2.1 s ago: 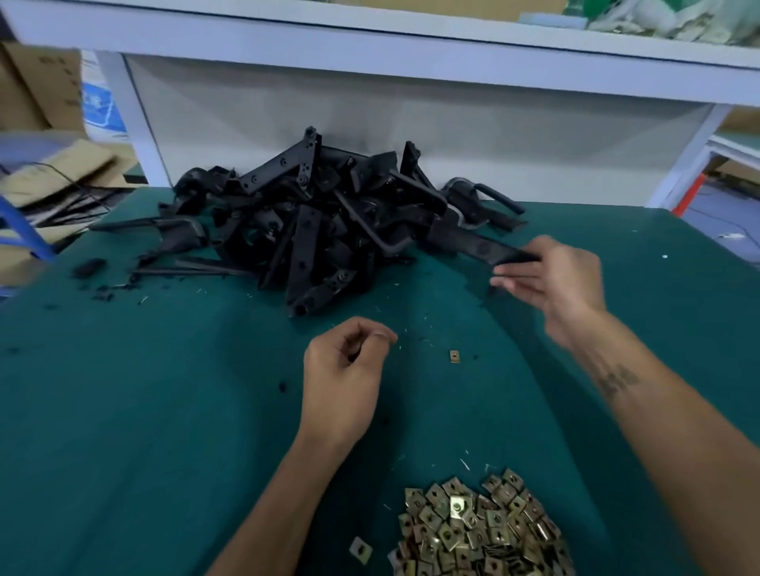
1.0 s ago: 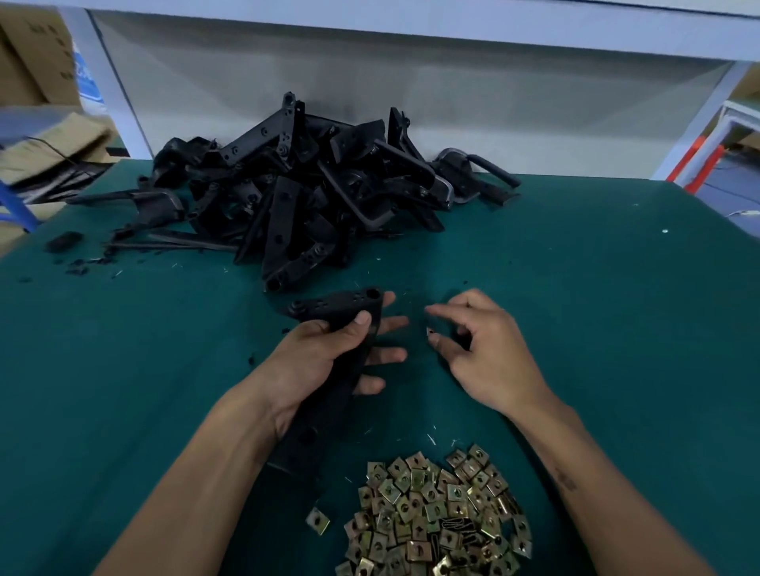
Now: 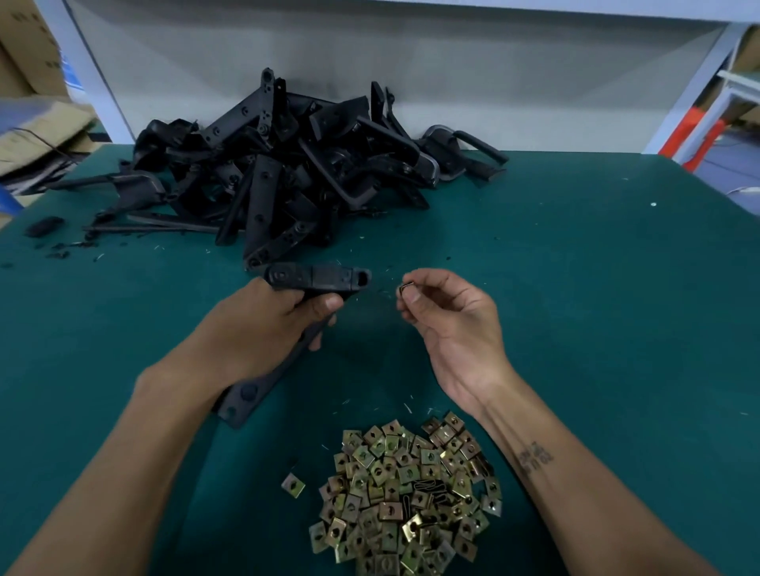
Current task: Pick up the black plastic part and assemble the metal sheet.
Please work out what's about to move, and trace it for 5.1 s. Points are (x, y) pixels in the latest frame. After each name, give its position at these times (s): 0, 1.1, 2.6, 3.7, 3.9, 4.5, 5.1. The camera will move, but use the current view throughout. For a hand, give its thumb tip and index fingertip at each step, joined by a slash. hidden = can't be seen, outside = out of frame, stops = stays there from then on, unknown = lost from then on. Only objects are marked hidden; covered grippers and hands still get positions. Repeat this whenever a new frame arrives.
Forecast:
black plastic bracket: (303, 321) (371, 313) (362, 307) (355, 293) (358, 292) (388, 319) (392, 322)
brass metal clip: (404, 287) (414, 300) (385, 314) (381, 288) (389, 300) (415, 338) (416, 340)
brass metal clip: (292, 485) (292, 485) (292, 485) (360, 366) (373, 344) (405, 297) (399, 295)
left hand: (337, 293)/(326, 325) (386, 318)/(355, 328) (377, 308)/(353, 314) (365, 294)/(331, 325) (371, 327)/(344, 335) (389, 320)/(354, 344) (393, 322)/(361, 338)
right hand: (401, 295)/(404, 282) (419, 306)/(415, 285) (412, 290)/(386, 312) (282, 473)/(297, 479) (360, 373)/(367, 354) (405, 306)/(413, 287) (398, 298)/(405, 289)

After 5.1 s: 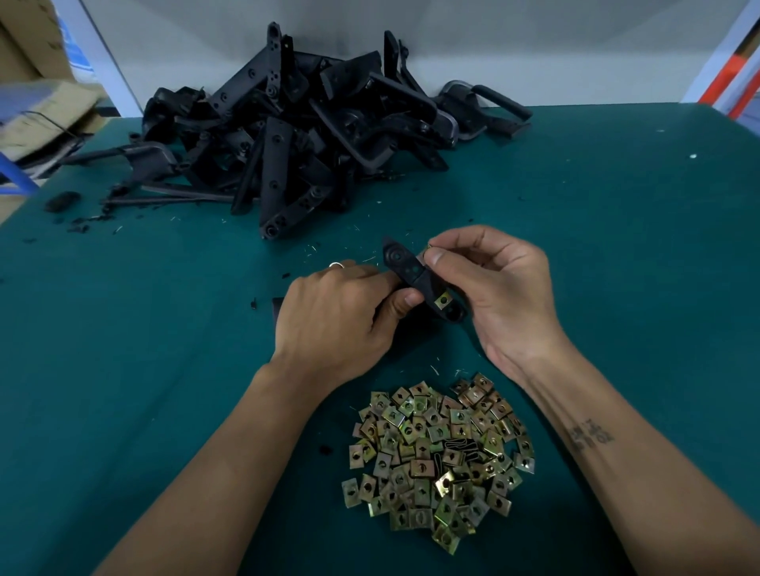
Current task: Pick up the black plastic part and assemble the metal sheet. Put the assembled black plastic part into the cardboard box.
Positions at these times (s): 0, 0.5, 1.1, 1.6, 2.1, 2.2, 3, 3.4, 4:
black plastic bracket: (417, 283) (418, 283) (415, 285) (412, 272) outside outside hidden hidden hidden
brass metal clip: (443, 300) (443, 301) (440, 300) (441, 283) outside hidden hidden hidden hidden
brass metal clip: (424, 254) (423, 260) (409, 271) (405, 254) outside outside hidden hidden hidden
left hand: (419, 282)/(385, 301) (419, 281)/(381, 301) (416, 279)/(378, 301) (411, 269)/(376, 301) outside outside outside outside (387, 255)/(399, 277)
right hand: (424, 257)/(431, 247) (423, 257)/(428, 254) (436, 253)/(418, 275) (500, 356)/(489, 347) outside outside outside outside (379, 145)/(394, 159)

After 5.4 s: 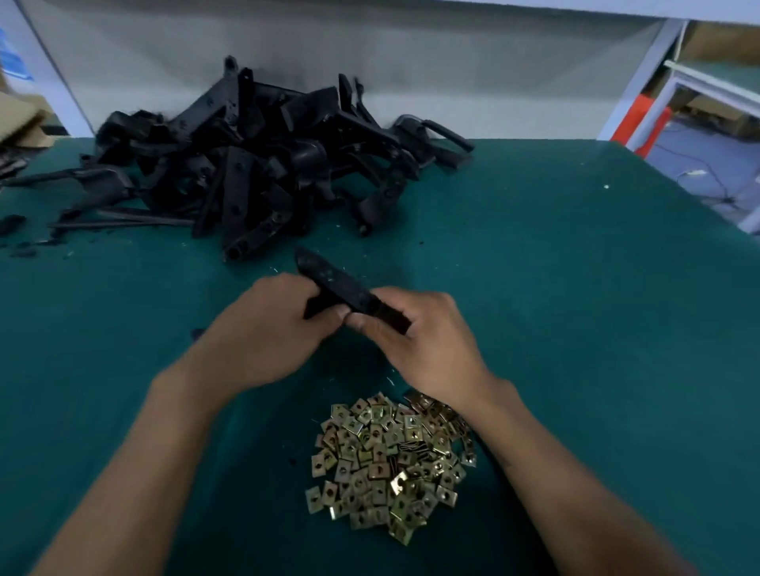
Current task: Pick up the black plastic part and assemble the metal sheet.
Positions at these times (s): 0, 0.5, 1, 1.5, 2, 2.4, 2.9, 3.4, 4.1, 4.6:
black plastic bracket: (338, 292) (357, 304) (351, 295) (352, 292) (354, 293) (353, 293) stops
brass metal clip: hidden (431, 389) (430, 369) (394, 277) (393, 283) (392, 286) (392, 286) (389, 291) (385, 291) (386, 297)
left hand: (341, 303)/(335, 320) (371, 306)/(339, 329) (377, 297)/(338, 316) (376, 294)/(346, 302) (376, 293)/(341, 304) (375, 293)/(345, 299) stops
right hand: (354, 314)/(357, 311) (434, 400)/(427, 383) (433, 379)/(435, 376) (397, 282)/(398, 270) (397, 288)/(392, 271) (396, 290)/(398, 275) (393, 290)/(400, 278) (390, 292)/(400, 285) (386, 295)/(392, 284) (386, 295)/(393, 286)

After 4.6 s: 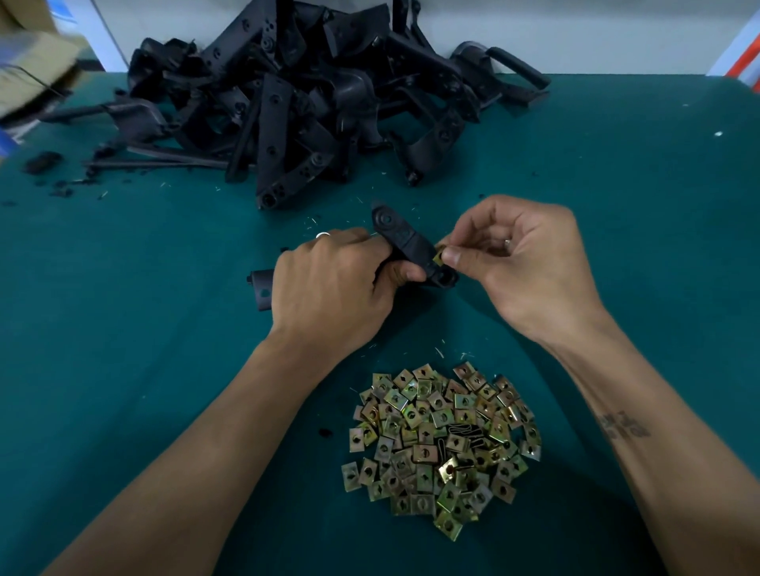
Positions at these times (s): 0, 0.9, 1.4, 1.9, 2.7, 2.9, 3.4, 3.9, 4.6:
black plastic bracket: (399, 253) (393, 240) (394, 241) (409, 251) (419, 257) (422, 259) (425, 262) (425, 261) (421, 268)
brass metal clip: (441, 255) (423, 245) (429, 246) (440, 259) (446, 269) (447, 271) (451, 275) (451, 275) (445, 281)
brass metal clip: (464, 371) (464, 371) (459, 375) (505, 246) (468, 209) (447, 214) (432, 221) (432, 227) (419, 242)
left hand: (424, 252)/(391, 254) (416, 241)/(368, 267) (421, 243)/(375, 262) (407, 236)/(375, 276) (410, 240)/(380, 280) (411, 241)/(380, 280) (417, 245)/(384, 278) (419, 245)/(391, 272) (410, 245)/(372, 284)
right hand: (440, 253)/(451, 243) (468, 251)/(443, 218) (459, 381)/(468, 380) (501, 261)/(486, 235) (462, 216)/(459, 200) (445, 218)/(450, 208) (436, 226)/(439, 209) (429, 227)/(443, 217) (435, 227)/(434, 252)

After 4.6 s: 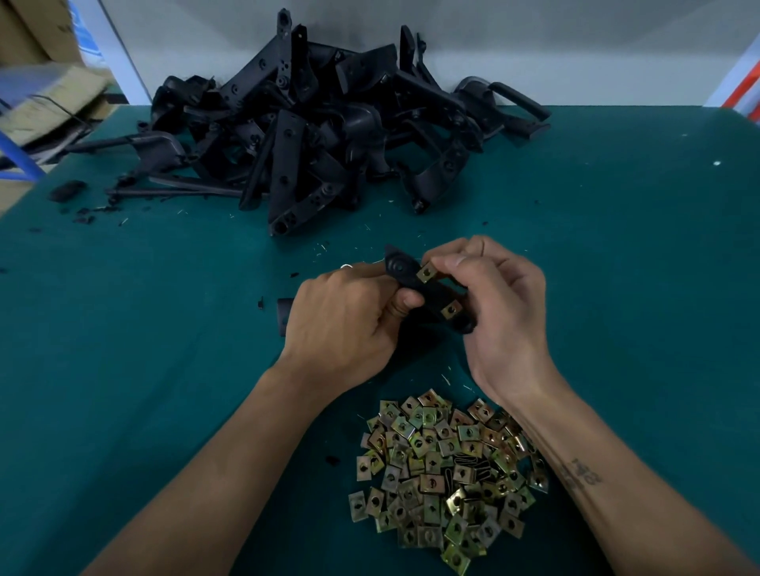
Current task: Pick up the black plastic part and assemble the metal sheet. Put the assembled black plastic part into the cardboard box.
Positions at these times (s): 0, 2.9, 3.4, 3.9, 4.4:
black plastic bracket: (438, 175) (438, 175) (426, 176) (424, 154) (377, 251)
left hand: (417, 275)/(380, 311) outside (365, 243)/(386, 257) (380, 252)/(394, 271) (353, 215)/(404, 238)
right hand: (441, 260)/(441, 283) outside (435, 158)/(440, 180) (416, 171)/(423, 168) (408, 281)/(373, 228)

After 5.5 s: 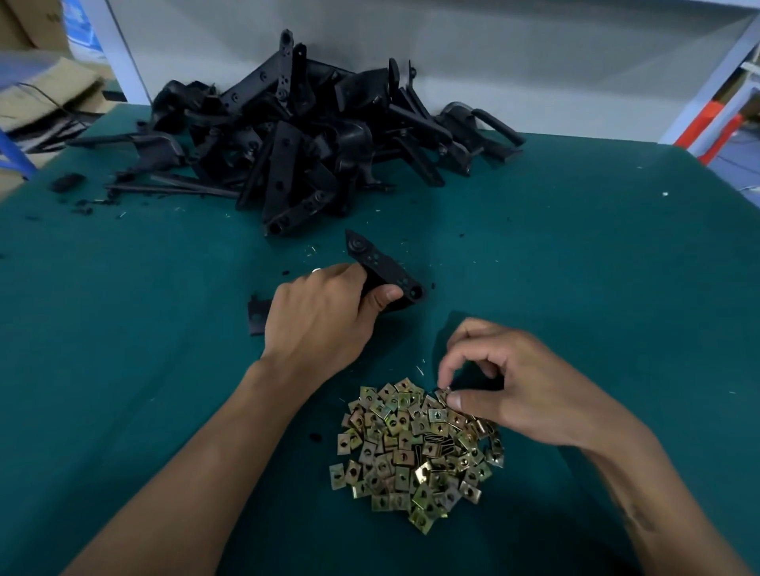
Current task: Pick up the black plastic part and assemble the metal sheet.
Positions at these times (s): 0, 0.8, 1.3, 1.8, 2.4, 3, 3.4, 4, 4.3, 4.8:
brass metal clip: (443, 395) (460, 354) (448, 260) (444, 266) (422, 272) (414, 276) (414, 270) (409, 282) (403, 277) (402, 275)
left hand: (398, 282)/(358, 292) (401, 282)/(363, 290) (406, 277)/(369, 280) (405, 277)/(367, 283) (407, 279)/(371, 279) (402, 277)/(370, 276) (398, 270)/(364, 274) (389, 274)/(361, 280) (384, 268)/(355, 278) (397, 274)/(358, 281)
right hand: (443, 400)/(443, 391) (460, 351)/(454, 351) (450, 274)/(447, 258) (445, 271)/(444, 258) (427, 277)/(432, 264) (416, 277)/(428, 275) (419, 266)/(431, 270) (420, 265)/(424, 295) (436, 261)/(407, 277) (442, 375)/(436, 359)

